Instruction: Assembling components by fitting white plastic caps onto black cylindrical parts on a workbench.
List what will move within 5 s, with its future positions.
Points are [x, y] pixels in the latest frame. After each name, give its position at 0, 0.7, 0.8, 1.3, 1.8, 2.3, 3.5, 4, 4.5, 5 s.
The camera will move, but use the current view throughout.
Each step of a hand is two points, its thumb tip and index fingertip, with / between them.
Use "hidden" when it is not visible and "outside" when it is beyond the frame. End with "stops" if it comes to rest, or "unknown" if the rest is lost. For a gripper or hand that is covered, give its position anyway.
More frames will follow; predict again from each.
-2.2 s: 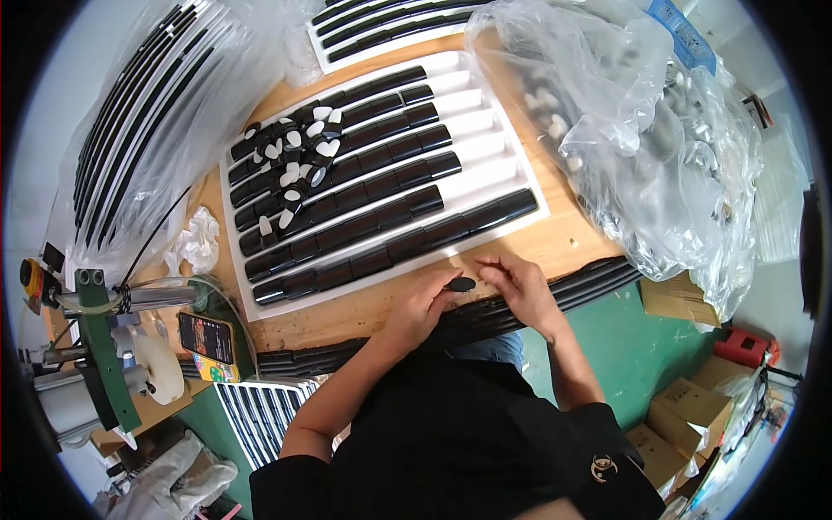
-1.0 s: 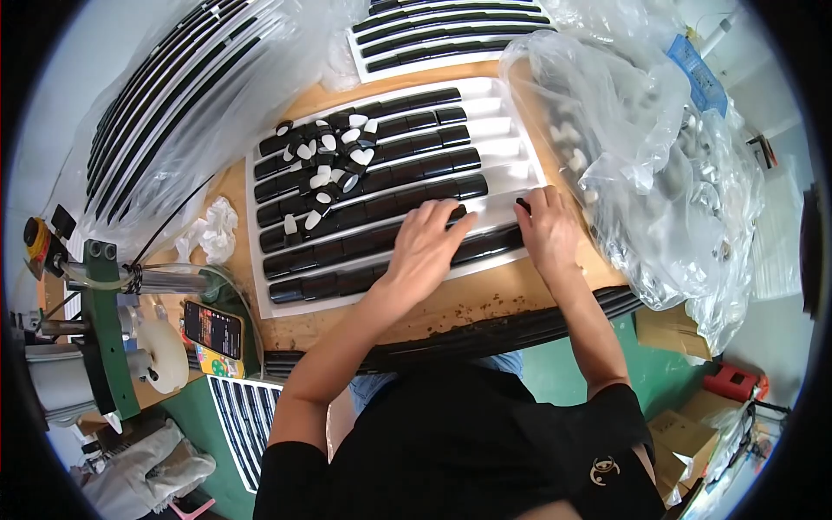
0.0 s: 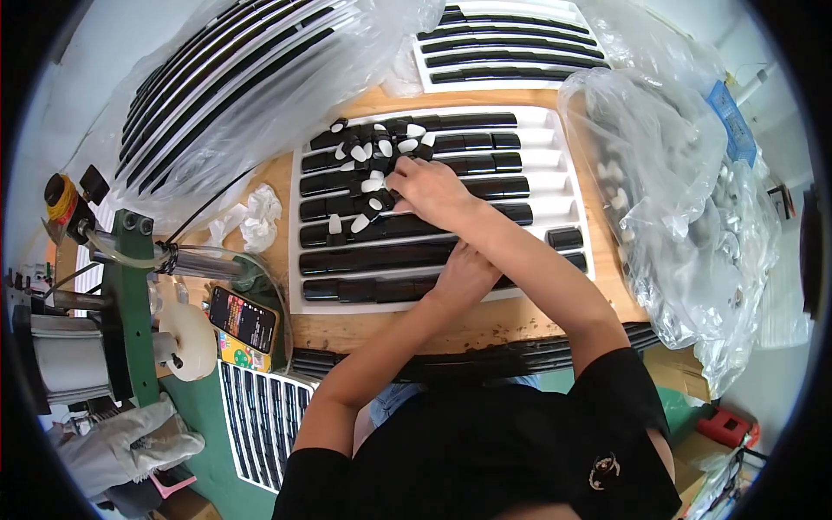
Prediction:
glossy black plastic shell: hidden [486, 303] [486, 308] [481, 318] [447, 306] [451, 312] hidden [484, 333] [536, 235] [537, 241]
white-tipped black cap: hidden [531, 297] [520, 310] [496, 321] [458, 317] [489, 311] hidden hidden hidden hidden
left hand: [496, 266]/[509, 244] [491, 314]/[493, 275] [491, 324]/[500, 288] [477, 331]/[488, 302] [447, 316]/[437, 284] [453, 321]/[441, 302] [479, 340]/[484, 322] [479, 343]/[481, 325] [453, 265]/[467, 242] [466, 264]/[479, 245]
right hand: [396, 208]/[395, 185] [548, 293]/[538, 281] [539, 308]/[529, 294] [491, 329]/[492, 309] [466, 333]/[466, 309] [502, 311]/[496, 293] [478, 329]/[486, 322] [486, 338]/[489, 325] [531, 250]/[531, 239] [447, 205]/[442, 188]

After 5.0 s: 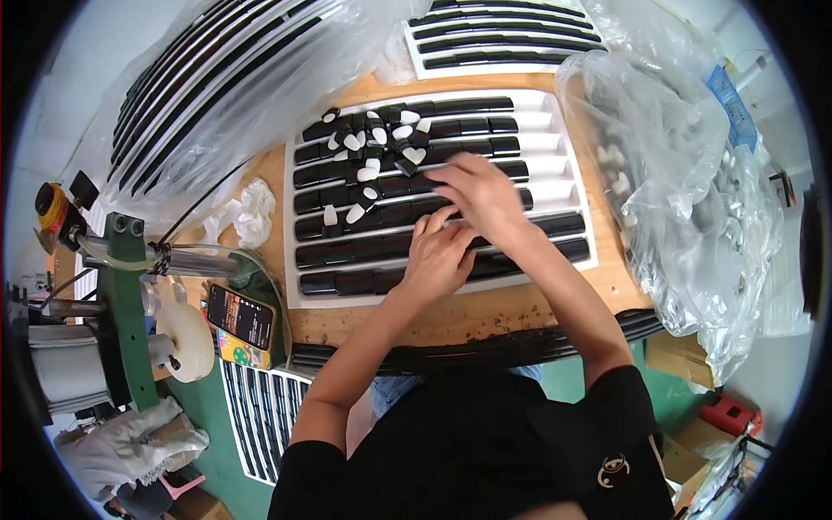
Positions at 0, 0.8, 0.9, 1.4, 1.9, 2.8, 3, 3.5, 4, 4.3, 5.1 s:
glossy black plastic shell: [455, 230] [446, 252] [454, 261] [471, 311] [478, 321] [490, 319] [504, 294] [493, 238] [503, 232] stops
glossy black plastic shell: [403, 244] [403, 244] [403, 244] [403, 244] [403, 244] [403, 244] [403, 244] [403, 244] [436, 235] [418, 257] [484, 313]
white-tipped black cap: [408, 162] [483, 245] [486, 257] hidden hidden hidden hidden hidden hidden hidden hidden
white-tipped black cap: hidden [426, 190] [426, 190] [426, 190] [426, 190] [426, 190] [426, 190] [426, 190] [429, 187] [478, 275] hidden
left hand: [466, 253]/[479, 233] [434, 256]/[440, 236] [445, 263]/[445, 240] [472, 320]/[475, 294] [471, 331]/[480, 305] [481, 331]/[485, 306] [470, 327]/[472, 298] [420, 250]/[445, 229] [433, 248]/[451, 238] [429, 271]/[429, 240] [472, 324]/[487, 302]
right hand: [446, 193]/[440, 175] [504, 247]/[486, 230] [500, 265]/[489, 243] [486, 318]/[485, 302] [493, 322]/[491, 310] [484, 328]/[489, 313] [501, 299]/[509, 288] [481, 244]/[485, 233] [430, 193]/[438, 178] [474, 283]/[483, 267] [491, 317]/[489, 300]

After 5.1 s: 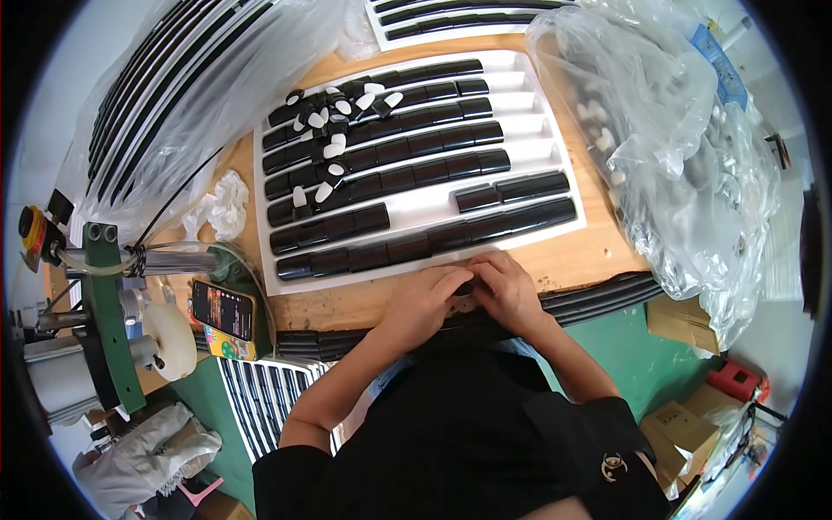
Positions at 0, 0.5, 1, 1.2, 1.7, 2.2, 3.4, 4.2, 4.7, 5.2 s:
glossy black plastic shell: [465, 285] hidden hidden hidden [419, 242] [436, 206] stops
glossy black plastic shell: [372, 218] [372, 218] [372, 218] [372, 218] [372, 218] [369, 216] [436, 291] [454, 291] [457, 296] [414, 257]
left hand: [455, 297]/[468, 272] [450, 296]/[470, 277] [454, 298]/[461, 276] [458, 296]/[466, 274] [419, 258]/[409, 222] [369, 235]/[390, 216] [432, 304]/[438, 276] [445, 304]/[456, 277] [435, 301]/[452, 282] [400, 276]/[392, 241]
right hand: [476, 289]/[471, 270] [475, 294]/[471, 272] [450, 288]/[457, 269] [454, 287]/[462, 267] [431, 256]/[421, 225] [455, 232]/[432, 212] [462, 300]/[448, 258] [471, 298]/[457, 249] [461, 294]/[452, 272] [430, 275]/[419, 251]

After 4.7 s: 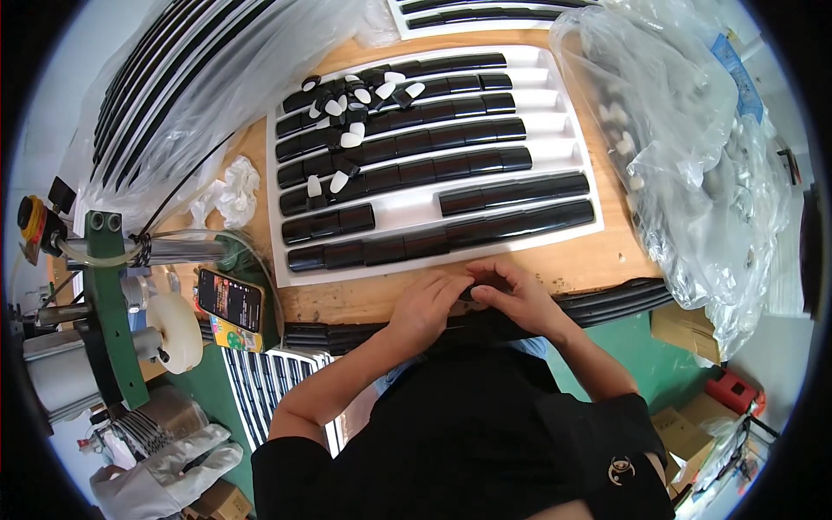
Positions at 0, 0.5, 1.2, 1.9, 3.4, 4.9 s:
glossy black plastic shell: [471, 294] [431, 253] [418, 209] stops
glossy black plastic shell: [356, 217] [356, 217] [360, 215] [424, 286] [469, 290] [376, 218]
white-tipped black cap: [342, 178] [342, 178] [342, 178] [463, 281] hidden hidden
left hand: [449, 299]/[467, 280] [416, 273]/[410, 236] [360, 231]/[367, 207] [434, 299]/[430, 269] [468, 299]/[469, 276] [336, 231]/[322, 215]
right hand: [476, 292]/[467, 269] [447, 273]/[437, 248] [400, 197]/[373, 175] [470, 292]/[465, 272] [473, 294]/[469, 269] [335, 191]/[316, 178]

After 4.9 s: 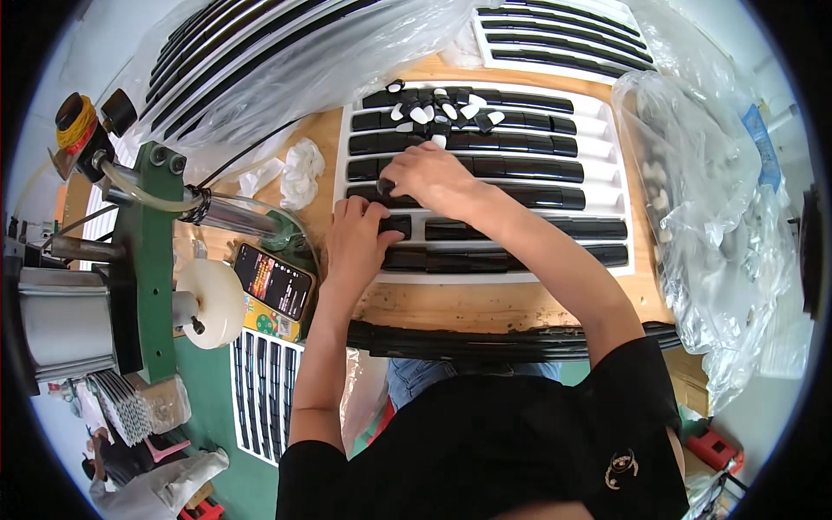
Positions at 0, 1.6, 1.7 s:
glossy black plastic shell: [394, 227] [498, 308] [498, 307]
left hand: [395, 234]/[384, 215] [495, 323]/[504, 301] [495, 321]/[504, 299]
right hand: [403, 195]/[386, 178] [507, 313]/[510, 270] [507, 313]/[510, 269]

